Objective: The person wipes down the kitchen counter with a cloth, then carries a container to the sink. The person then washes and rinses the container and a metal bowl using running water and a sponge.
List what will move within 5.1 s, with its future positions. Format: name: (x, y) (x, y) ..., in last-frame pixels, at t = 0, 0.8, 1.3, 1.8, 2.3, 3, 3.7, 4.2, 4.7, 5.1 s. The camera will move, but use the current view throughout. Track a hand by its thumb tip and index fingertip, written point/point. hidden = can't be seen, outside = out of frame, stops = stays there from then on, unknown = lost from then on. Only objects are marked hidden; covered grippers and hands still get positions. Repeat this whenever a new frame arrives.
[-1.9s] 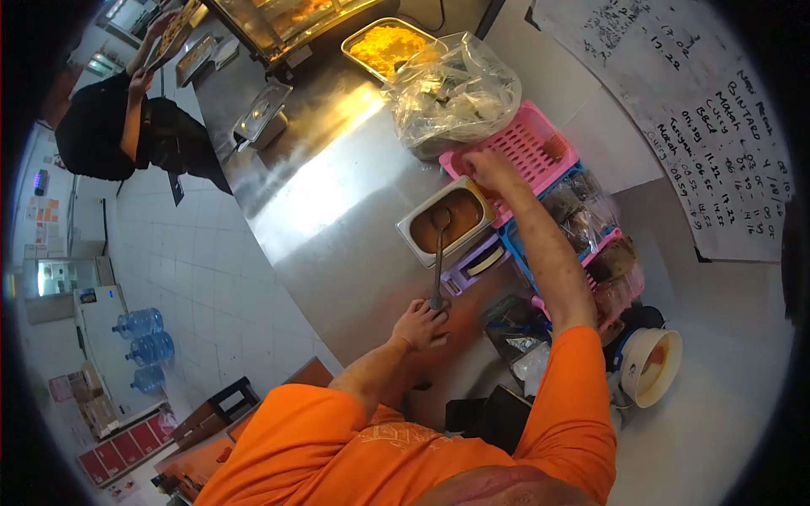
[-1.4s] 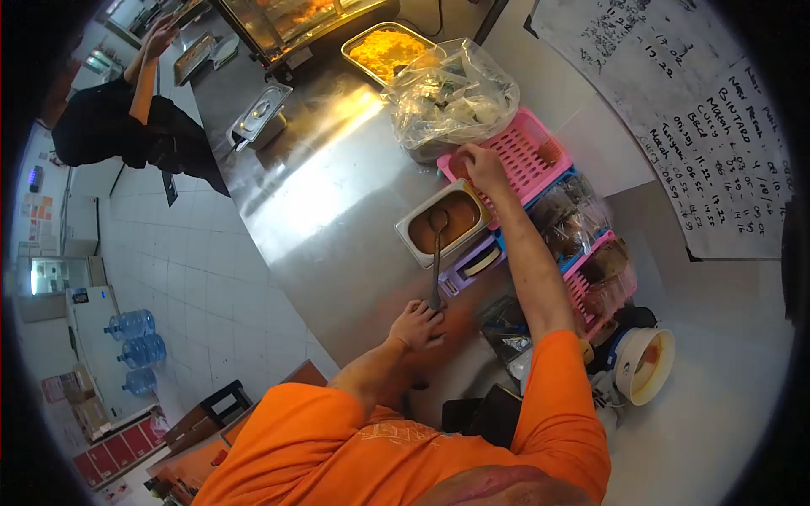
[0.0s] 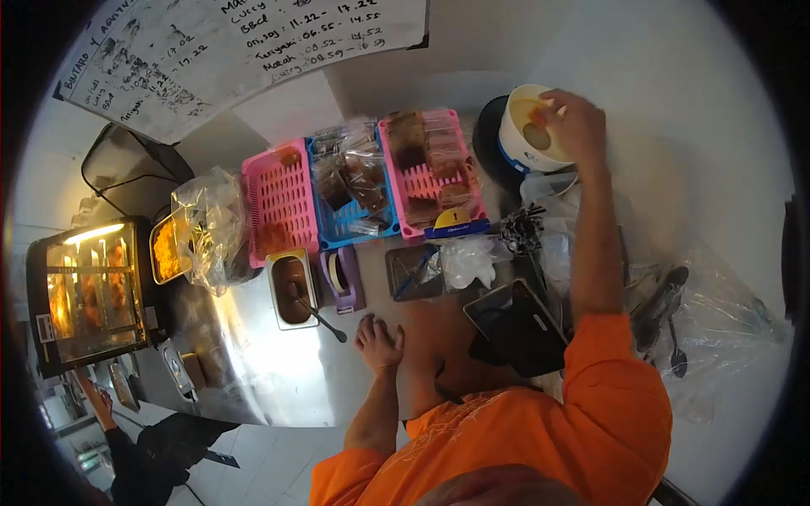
orange sauce packet: (538, 118) (548, 119) (556, 133) (551, 105) (270, 233) (279, 230) stops
left hand: (399, 328)/(383, 325) (399, 327)/(381, 323) (397, 328)/(379, 325) (394, 330)/(377, 327) (393, 334)/(377, 330) (392, 335)/(374, 328) (406, 353)/(400, 344) (444, 486)/(461, 468) (457, 444)/(457, 418) (461, 461)/(484, 428)
right hand: (547, 105)/(545, 100) (552, 104)/(551, 100) (556, 113)/(557, 111) (558, 103)/(564, 97) (279, 210)/(278, 197) (337, 296)/(330, 274) (513, 443)/(519, 433) (489, 455)/(497, 446) (510, 443)/(515, 430) (536, 419)/(545, 403)

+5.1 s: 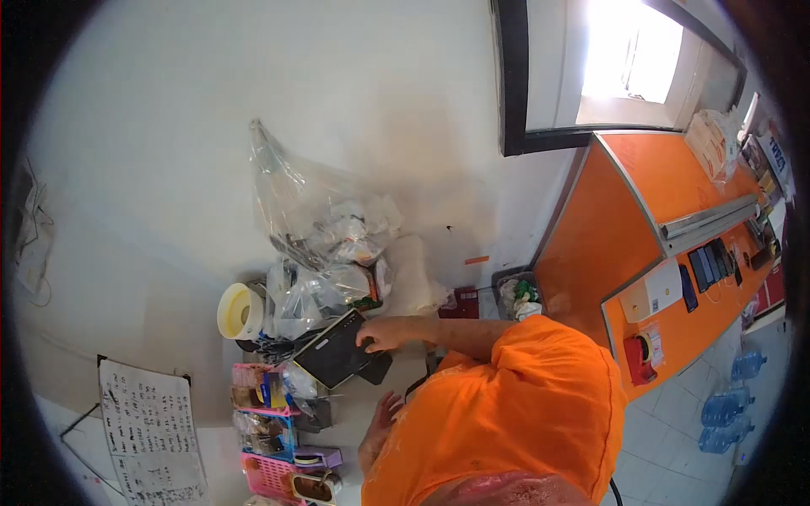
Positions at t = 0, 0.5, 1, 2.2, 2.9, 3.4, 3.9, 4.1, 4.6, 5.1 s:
white electric pot with blue base: (242, 312) (242, 312) (242, 312) (235, 313) (172, 340) outside outside outside outside hidden
left hand: (404, 417)/(397, 388) (404, 449)/(384, 416) (397, 447)/(396, 441) (413, 451)/(412, 449) (455, 467)/(455, 464) (558, 466)/(555, 462) outside (623, 484)/(621, 476) (643, 465)/(638, 458) unknown
right hand: (370, 353)/(360, 345) (269, 284)/(267, 275) (259, 279)/(261, 281) (232, 291)/(236, 293) (161, 308)/(166, 310) outside outside outside outside unknown

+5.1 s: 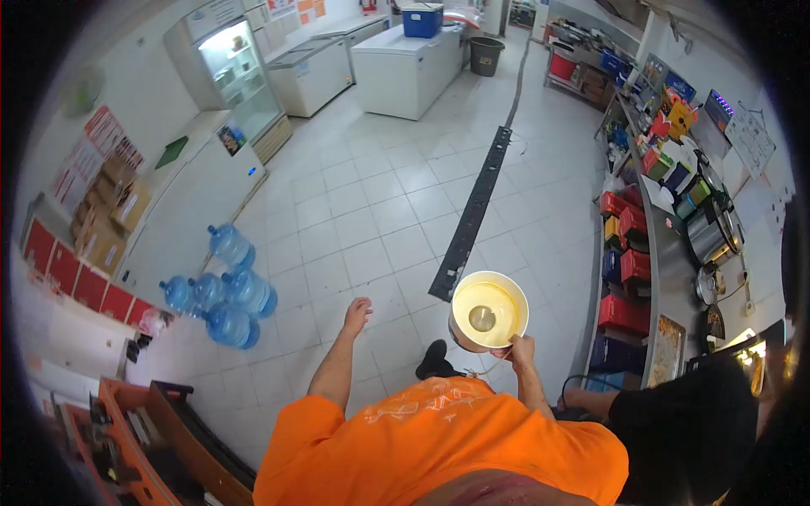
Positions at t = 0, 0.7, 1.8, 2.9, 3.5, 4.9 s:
white electric pot with blue base: (489, 311) (494, 149) (507, 64) (525, 40) (532, 31) (536, 24)
left hand: (366, 300)/(370, 302) (338, 246)/(336, 247) (426, 94)/(427, 96) (478, 52)/(476, 54) (503, 45)/(502, 47) (510, 27)/(509, 29)
right hand: (513, 338)/(507, 338) (507, 158)/(504, 161) (513, 67)/(512, 70) (530, 40)/(530, 43) (537, 32)/(537, 34) (540, 25)/(540, 26)

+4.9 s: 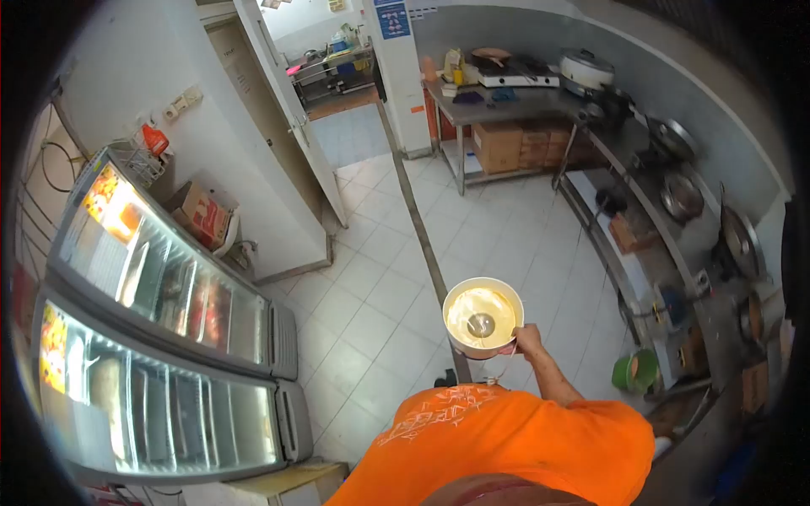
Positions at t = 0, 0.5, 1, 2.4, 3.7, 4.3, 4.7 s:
white electric pot with blue base: (482, 318) (423, 186) (382, 123) (324, 74) (314, 53) stops
left hand: (375, 445)/(374, 446) (377, 204)/(379, 204) (329, 220)/(329, 225) (317, 77)/(318, 79) (311, 54)/(311, 57) (305, 56)/(307, 61) (303, 56)/(306, 59)
right hand: (514, 332)/(512, 333) (444, 189)/(445, 193) (395, 122)/(396, 126) (332, 70)/(333, 73) (316, 50)/(319, 48) (309, 50)/(315, 50) (308, 51)/(313, 48)

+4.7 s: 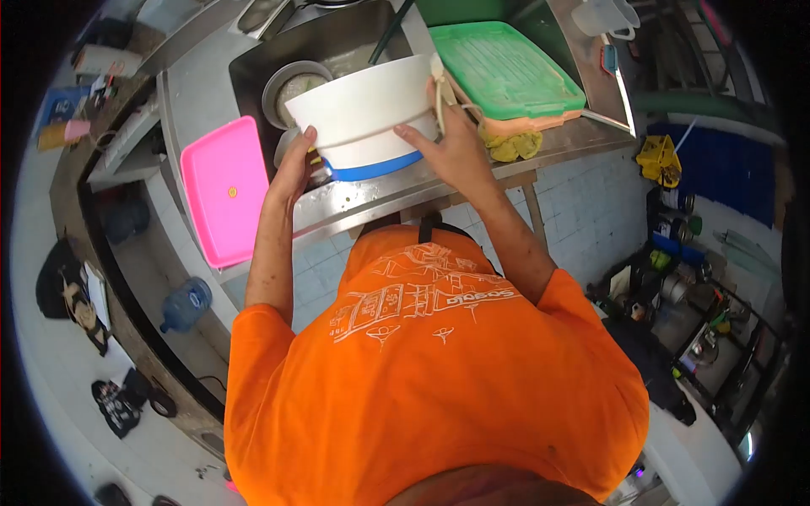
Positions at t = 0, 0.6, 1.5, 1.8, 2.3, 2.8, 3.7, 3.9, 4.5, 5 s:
white electric pot with blue base: (366, 119) (426, 266) (414, 316) (413, 323) (466, 314) (420, 291) (325, 175) (328, 132) (353, 95) (357, 80)
left hand: (307, 126)/(323, 124) (361, 306)/(369, 245) (385, 389)/(381, 333) (389, 394)/(381, 340) (448, 360)/(440, 320) (390, 350)/(386, 309) (276, 222)/(289, 203) (269, 148)/(283, 147) (337, 92)/(310, 73) (335, 81)/(314, 90)
right hand: (402, 133)/(436, 79) (498, 278)/(505, 234) (546, 329)/(538, 331) (535, 314)/(533, 316) (520, 313)/(513, 310) (503, 279)/(502, 278) (413, 241)/(405, 235) (416, 136)/(411, 113) (393, 95)/(382, 97) (389, 45)/(416, 27)

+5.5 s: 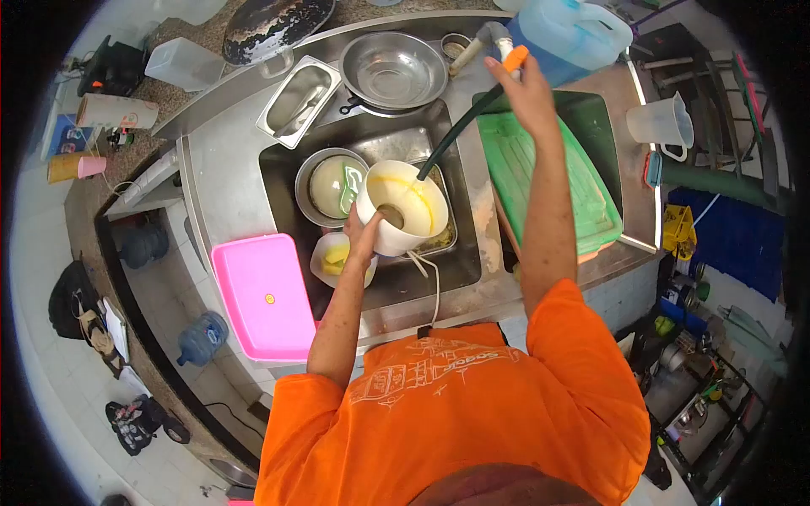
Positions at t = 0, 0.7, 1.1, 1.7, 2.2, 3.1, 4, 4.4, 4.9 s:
white electric pot with blue base: (401, 207) (408, 208) (403, 210) (397, 213) (398, 214) (392, 216) (401, 228) (408, 223) hidden
green plastic tray: (557, 185) (557, 185) (557, 185) (557, 185) (564, 188) (607, 74) (591, 74) stops
orange plastic tray: (516, 240) (516, 240) (516, 240) (516, 240) (567, 256) (577, 111) (552, 109) stops
left hand: (382, 214)/(353, 204) (385, 209)/(366, 200) (375, 214)/(362, 200) (365, 213)/(363, 209) (365, 218)/(367, 215) (363, 221)/(356, 213) (377, 234)/(364, 225) (380, 228)/(376, 218) unknown
right hand: (492, 62)/(513, 60) (517, 83)/(527, 89) (532, 79)/(533, 78) (429, 252)/(436, 220) (611, 240)/(602, 236) (636, 113)/(634, 104) (423, 258)/(425, 244) (423, 246)/(430, 240) (338, 273)/(331, 270)

